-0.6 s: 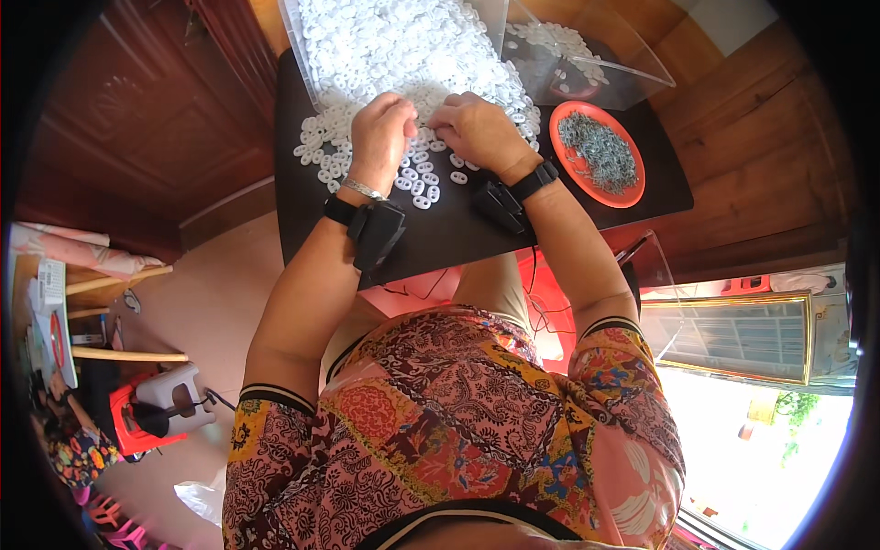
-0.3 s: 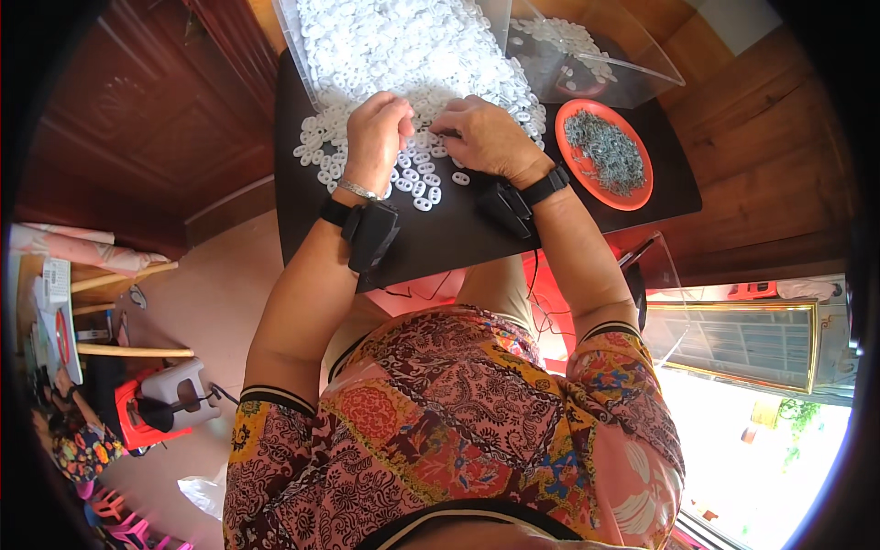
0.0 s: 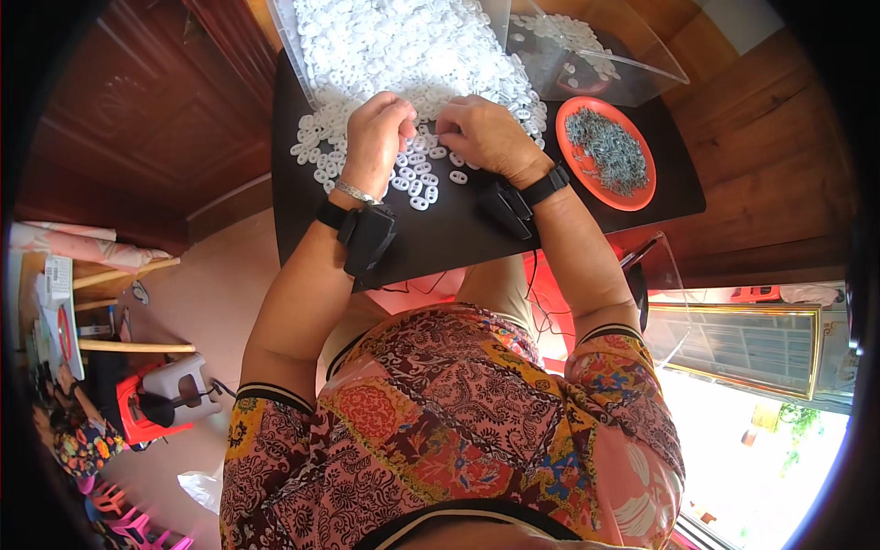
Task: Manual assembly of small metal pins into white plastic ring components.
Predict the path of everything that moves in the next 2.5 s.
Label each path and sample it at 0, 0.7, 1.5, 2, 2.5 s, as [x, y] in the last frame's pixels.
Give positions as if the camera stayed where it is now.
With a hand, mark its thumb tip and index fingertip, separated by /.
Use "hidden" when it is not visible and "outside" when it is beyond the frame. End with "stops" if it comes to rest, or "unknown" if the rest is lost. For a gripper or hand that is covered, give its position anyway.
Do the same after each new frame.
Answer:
white plastic oval ring: hidden [429, 118] [436, 120] [443, 132] [445, 130]
left hand: [406, 103]/[414, 117] [419, 117]/[428, 132] [435, 123]/[441, 135] [441, 131]/[444, 150] [436, 122]/[440, 139]
right hand: [446, 135]/[445, 128] [443, 120]/[432, 113] [443, 129]/[449, 133] [452, 147]/[457, 144] [584, 148]/[583, 142]

